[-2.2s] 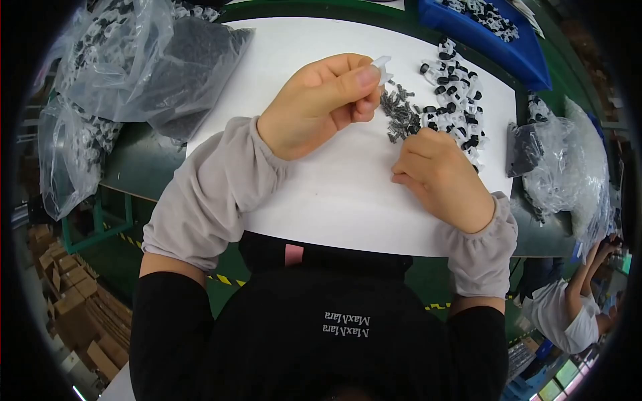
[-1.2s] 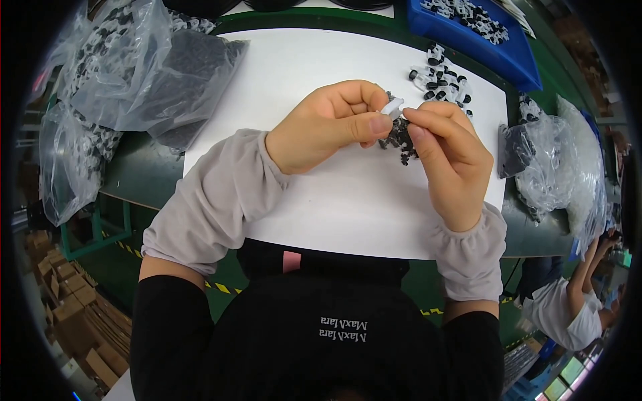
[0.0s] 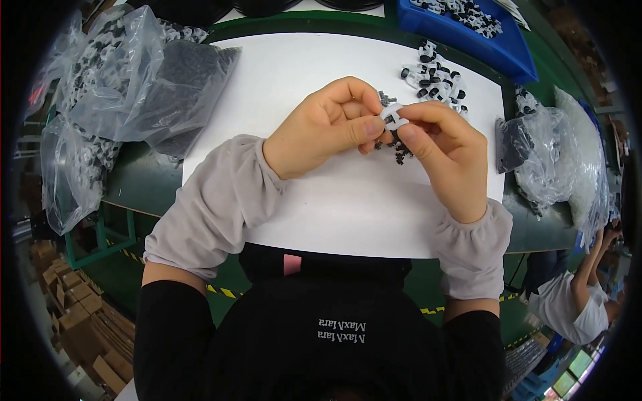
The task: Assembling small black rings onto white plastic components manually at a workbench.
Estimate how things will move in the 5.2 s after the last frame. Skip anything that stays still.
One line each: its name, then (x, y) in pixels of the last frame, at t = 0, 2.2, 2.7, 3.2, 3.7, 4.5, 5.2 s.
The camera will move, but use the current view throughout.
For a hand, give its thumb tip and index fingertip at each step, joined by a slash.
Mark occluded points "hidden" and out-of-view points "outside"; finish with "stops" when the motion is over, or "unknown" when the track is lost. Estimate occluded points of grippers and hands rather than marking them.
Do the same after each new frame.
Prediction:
white plastic component with black ring: hidden hidden hidden hidden hidden (386, 117) (367, 93)
left hand: (379, 123)/(378, 111) (411, 229)/(402, 207) (347, 84)/(351, 73) (356, 100)/(357, 92) (394, 115)/(401, 96) (384, 127)/(387, 111) (366, 76)/(367, 91)
right hand: (407, 130)/(408, 113) (472, 83)/(469, 76) (452, 93)/(451, 90) (431, 109)/(430, 100) (430, 106)/(432, 103) (423, 124)/(421, 116) (410, 125)/(411, 122)

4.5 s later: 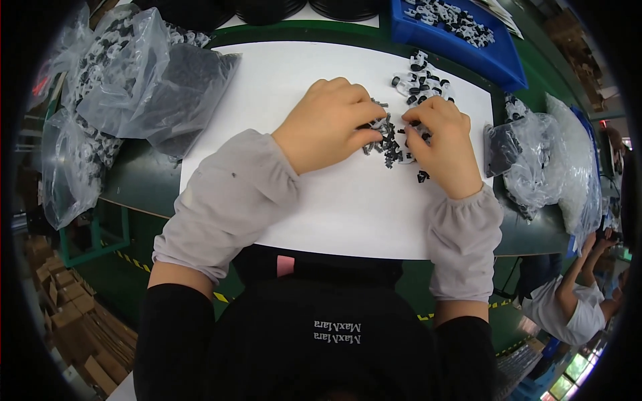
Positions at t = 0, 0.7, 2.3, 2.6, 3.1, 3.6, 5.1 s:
white plastic component with black ring: (376, 124) (358, 101) (393, 106) (394, 107) (394, 105) (385, 94) (371, 83)
left hand: (374, 134)/(377, 119) (357, 85)/(358, 99) (384, 107)/(391, 112) (380, 105)/(391, 112) (379, 105)/(392, 111) (376, 101)/(380, 101) (358, 84)/(373, 88)
right hand: (412, 131)/(410, 123) (400, 132)/(400, 129) (403, 115)/(404, 102) (405, 117)/(408, 105) (402, 122)/(407, 109) (399, 133)/(390, 106) (391, 176)/(391, 169)

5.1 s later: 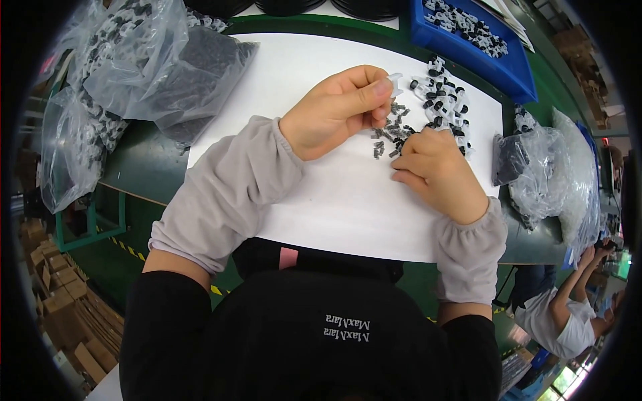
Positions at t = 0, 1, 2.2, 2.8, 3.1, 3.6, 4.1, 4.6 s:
white plastic component with black ring: (394, 83) (413, 113) hidden hidden hidden hidden hidden hidden
white plastic component with black ring: hidden hidden hidden (400, 103) (376, 70) (380, 95) (389, 104) (384, 106)
left hand: (383, 83)/(395, 89) (406, 121)/(403, 116) (370, 64)/(373, 71) (390, 110)/(400, 96) (373, 66)/(371, 70) (372, 82)/(375, 80) (385, 100)/(382, 106) (384, 93)/(388, 103)
right hand: (403, 178)/(404, 171) (424, 131)/(429, 119) (468, 81)/(462, 84) (411, 113)/(409, 113) (403, 107)/(403, 105) (394, 105)/(394, 96) (402, 111)/(403, 99) (411, 109)/(413, 99)

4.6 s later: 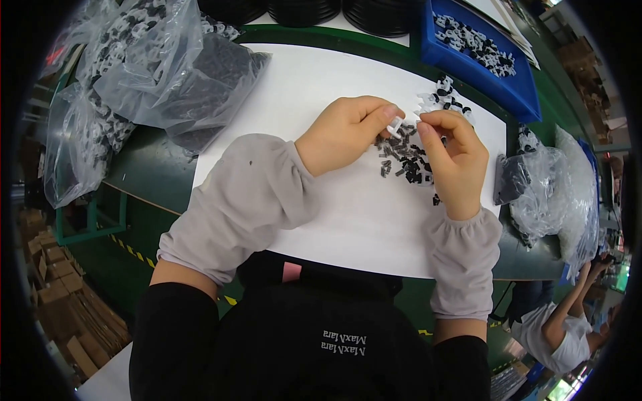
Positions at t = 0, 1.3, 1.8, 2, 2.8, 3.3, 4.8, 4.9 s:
white plastic component with black ring: (395, 125) (410, 106) (400, 98) (402, 103) (405, 106) (404, 107) (414, 124) (414, 123)
left hand: (396, 113)/(398, 123) (396, 106)/(407, 112) (397, 100)/(396, 115) (398, 102)/(394, 118) (400, 109)/(402, 122) (401, 110)/(401, 122) (409, 135)/(407, 124) (408, 135)/(405, 121)
right hand: (421, 130)/(423, 120) (410, 148)/(408, 115) (435, 144)/(434, 139) (421, 147)/(420, 143) (422, 148)/(421, 145) (427, 149)/(427, 147) (422, 138)/(426, 131) (421, 137)/(426, 131)

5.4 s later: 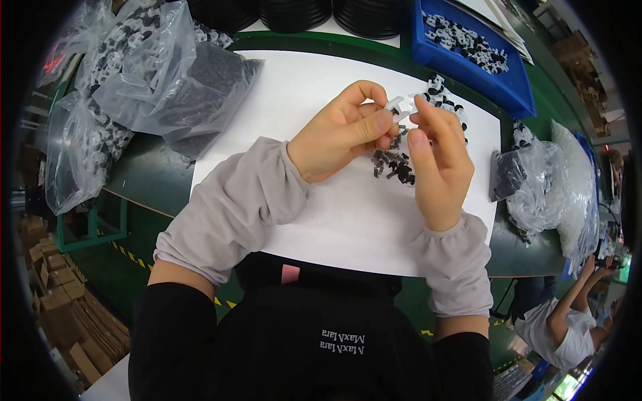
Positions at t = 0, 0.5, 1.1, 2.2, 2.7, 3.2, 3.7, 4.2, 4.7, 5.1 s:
white plastic component with black ring: (395, 108) (459, 61) hidden hidden hidden hidden hidden hidden hidden hidden
white plastic component with black ring: hidden hidden (418, 103) (377, 102) (376, 126) (368, 119) (389, 107) (402, 116) (395, 102) (393, 101)
left hand: (386, 114)/(384, 108) (382, 98)/(389, 97) (382, 104)/(388, 108) (370, 92)/(378, 100) (395, 135)/(389, 123) (385, 120)/(380, 120) (380, 101)/(389, 106) (387, 106)/(397, 122) (381, 102)/(392, 110) (384, 105)/(390, 110)
right hand: (415, 135)/(412, 110) (469, 78)/(459, 74) (420, 120)/(428, 112) (392, 127)/(394, 122) (412, 117)/(410, 118) (409, 120)/(406, 114) (415, 124)/(417, 115) (408, 128)/(410, 120) (400, 140)/(396, 110) (411, 141)/(395, 110)

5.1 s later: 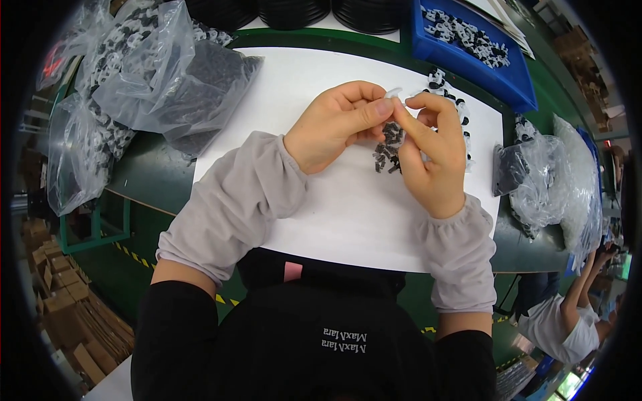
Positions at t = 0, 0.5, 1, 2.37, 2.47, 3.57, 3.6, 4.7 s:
white plastic component with black ring: (393, 95) (385, 91) (386, 93) (403, 125) (405, 122) (451, 56) (451, 56) hidden
left hand: (384, 100)/(391, 105) (383, 94)/(384, 109) (384, 96)/(381, 112) (397, 138)/(393, 123) (397, 135)/(394, 121) (389, 108)/(390, 93) (387, 105)/(387, 91) (385, 103)/(387, 93)
right hand: (412, 136)/(396, 104) (420, 151)/(418, 147) (415, 154)/(413, 151) (413, 133)/(428, 131) (412, 134)/(425, 128) (459, 79)/(455, 72) (471, 69)/(467, 61) (413, 102)/(410, 91)

